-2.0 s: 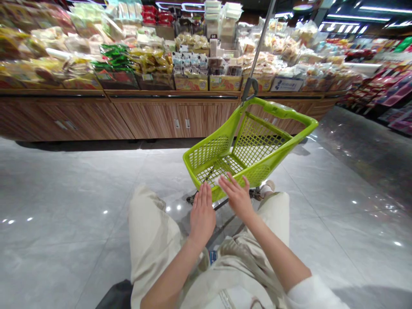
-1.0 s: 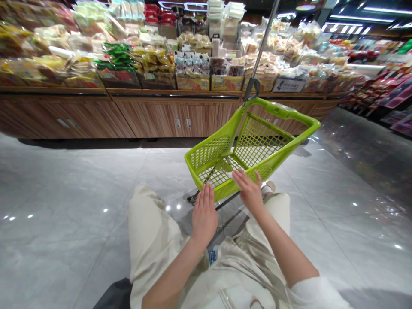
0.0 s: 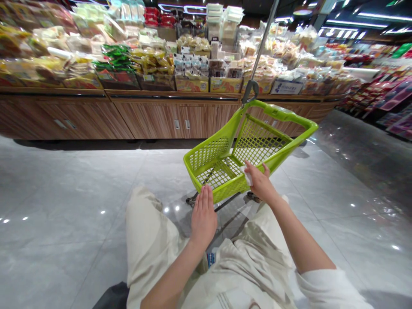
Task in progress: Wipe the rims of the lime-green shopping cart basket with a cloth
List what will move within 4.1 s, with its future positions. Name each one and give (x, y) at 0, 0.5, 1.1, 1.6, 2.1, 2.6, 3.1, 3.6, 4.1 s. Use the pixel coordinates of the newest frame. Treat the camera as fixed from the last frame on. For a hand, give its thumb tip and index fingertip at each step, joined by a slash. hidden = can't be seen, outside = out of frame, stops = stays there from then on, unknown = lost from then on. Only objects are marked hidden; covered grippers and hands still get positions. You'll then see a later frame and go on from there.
small white cloth: (248, 175) (224, 182) (224, 180) (222, 183) (218, 187) hidden hidden hidden hidden
right hand: (253, 182)/(243, 168) (235, 193)/(222, 180) (237, 195)/(222, 179) (235, 198)/(220, 182) (230, 199)/(215, 185) (229, 201)/(213, 185) (230, 200)/(215, 185) stops

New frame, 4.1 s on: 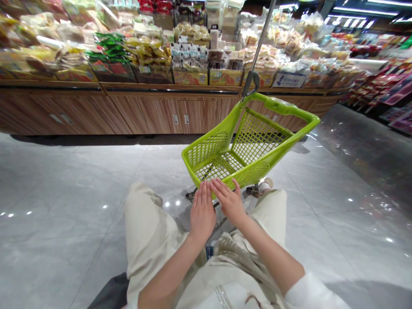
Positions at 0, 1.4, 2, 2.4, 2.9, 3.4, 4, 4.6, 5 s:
small white cloth: hidden hidden (237, 172) (222, 182) (224, 181) (232, 176) (253, 167) (229, 178) (242, 170)
right hand: (229, 194)/(213, 181) (231, 195)/(215, 181) (246, 188)/(232, 171) (239, 195)/(222, 179) (238, 195)/(222, 179) (245, 192)/(230, 174) (254, 185)/(244, 164) (243, 193)/(230, 174) (249, 189)/(238, 168)

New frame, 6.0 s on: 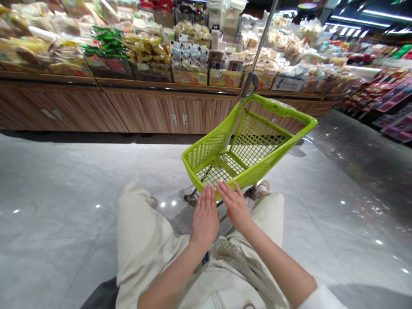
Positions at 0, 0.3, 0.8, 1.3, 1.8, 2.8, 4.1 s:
small white cloth: (241, 173) (248, 170) (251, 169) (238, 186) (246, 191) (273, 180) (246, 191)
lime-green shopping cart: (242, 148) (242, 148) (238, 151) (232, 157) (243, 162) stops
left hand: (212, 210)/(213, 187) (213, 209)/(213, 187) (199, 208)/(203, 187) (223, 200)/(227, 176) (233, 201)/(237, 180) (236, 201)/(241, 181) (237, 202)/(243, 182)
right hand: (237, 197)/(222, 179) (251, 187)/(242, 166) (257, 180)/(247, 161) (247, 183)/(234, 171) (259, 188)/(244, 173) (279, 186)/(266, 169) (262, 192)/(249, 175)

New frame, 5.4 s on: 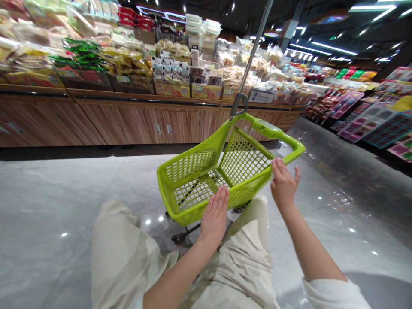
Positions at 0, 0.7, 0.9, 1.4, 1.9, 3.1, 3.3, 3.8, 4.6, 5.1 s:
small white cloth: (274, 167) (234, 190) (274, 169) (276, 168) (275, 167) (232, 187) (269, 172) (271, 171) (238, 185) (245, 181)
right hand: (273, 178)/(267, 162) (249, 195)/(235, 181) (276, 178)/(266, 163) (276, 178)/(268, 162) (276, 176)/(267, 161) (246, 195)/(232, 180) (269, 182)/(259, 166) (269, 180)/(260, 164) (252, 194)/(237, 180) (256, 190)/(241, 176)

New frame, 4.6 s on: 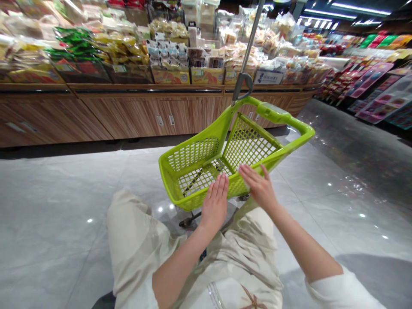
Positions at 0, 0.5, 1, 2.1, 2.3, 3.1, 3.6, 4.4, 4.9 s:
small white cloth: (242, 173) (249, 169) (260, 164) (274, 156) (229, 174) (268, 155) (263, 157) (260, 162) (269, 159)
right hand: (256, 182)/(241, 168) (261, 178)/(245, 164) (265, 174)/(251, 160) (274, 168)/(264, 152) (247, 183)/(230, 171) (269, 168)/(259, 153) (268, 169)/(258, 153) (267, 172)/(252, 158) (271, 170)/(258, 155)

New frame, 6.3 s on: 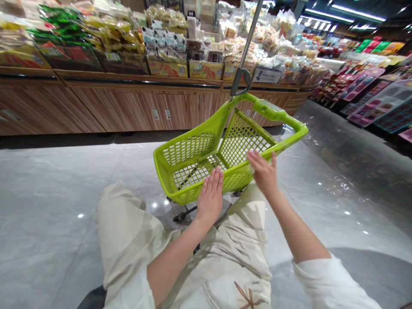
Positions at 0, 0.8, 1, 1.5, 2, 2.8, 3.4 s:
small white cloth: (250, 161) (223, 168) (262, 157) (273, 152) (271, 153) (258, 160) (270, 154)
right hand: (257, 169)/(244, 155) (240, 177)/(226, 163) (262, 166)/(250, 151) (269, 163)/(259, 146) (268, 164)/(257, 147) (263, 169)/(249, 153) (270, 162)/(260, 147)

